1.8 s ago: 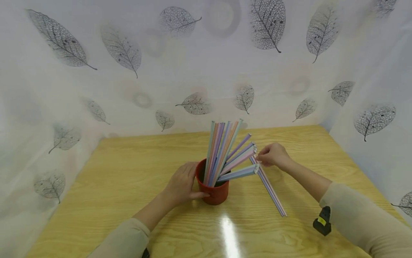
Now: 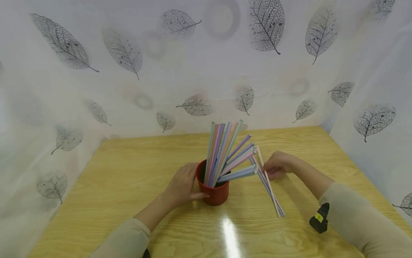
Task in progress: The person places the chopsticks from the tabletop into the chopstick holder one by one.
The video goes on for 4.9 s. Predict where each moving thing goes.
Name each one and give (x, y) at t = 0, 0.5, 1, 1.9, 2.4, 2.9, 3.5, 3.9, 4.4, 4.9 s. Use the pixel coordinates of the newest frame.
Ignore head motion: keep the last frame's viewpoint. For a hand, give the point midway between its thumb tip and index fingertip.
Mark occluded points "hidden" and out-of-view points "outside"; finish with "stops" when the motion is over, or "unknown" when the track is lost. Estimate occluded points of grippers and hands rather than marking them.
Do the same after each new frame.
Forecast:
pale peach chopstick: (268, 180) (260, 157) (260, 142) (249, 151) (237, 162) (234, 166) stops
right hand: (263, 171) (262, 151) (265, 138) (255, 147) (240, 162) (236, 166) (247, 162) (254, 165) (261, 169) (262, 174)

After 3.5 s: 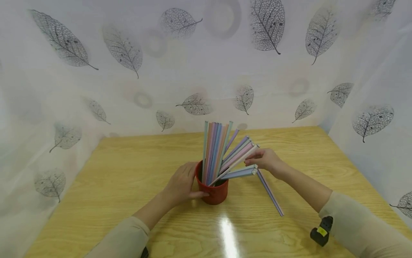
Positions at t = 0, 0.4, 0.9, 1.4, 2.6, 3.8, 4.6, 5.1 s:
pink chopstick: (267, 186) (267, 186) (267, 186) (266, 185) (269, 184) (260, 155) (258, 133) (255, 126)
right hand: (246, 162) (253, 164) (260, 169) (261, 174) (263, 176) (259, 149) (266, 125) (255, 126)

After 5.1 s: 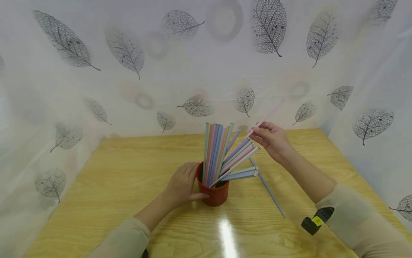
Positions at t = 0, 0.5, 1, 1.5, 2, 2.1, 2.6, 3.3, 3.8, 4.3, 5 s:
pink chopstick: (256, 128) (235, 141) (232, 156) stops
blue chopstick: (267, 186) (267, 186) (267, 186) (267, 186) (267, 186) (267, 186) (267, 186) (266, 186) (272, 178) (266, 159) (266, 134)
right hand: (256, 128) (235, 145) (237, 152) (243, 157) (254, 167) (257, 168) (262, 179) (259, 177) (261, 166) (261, 150) (268, 128)

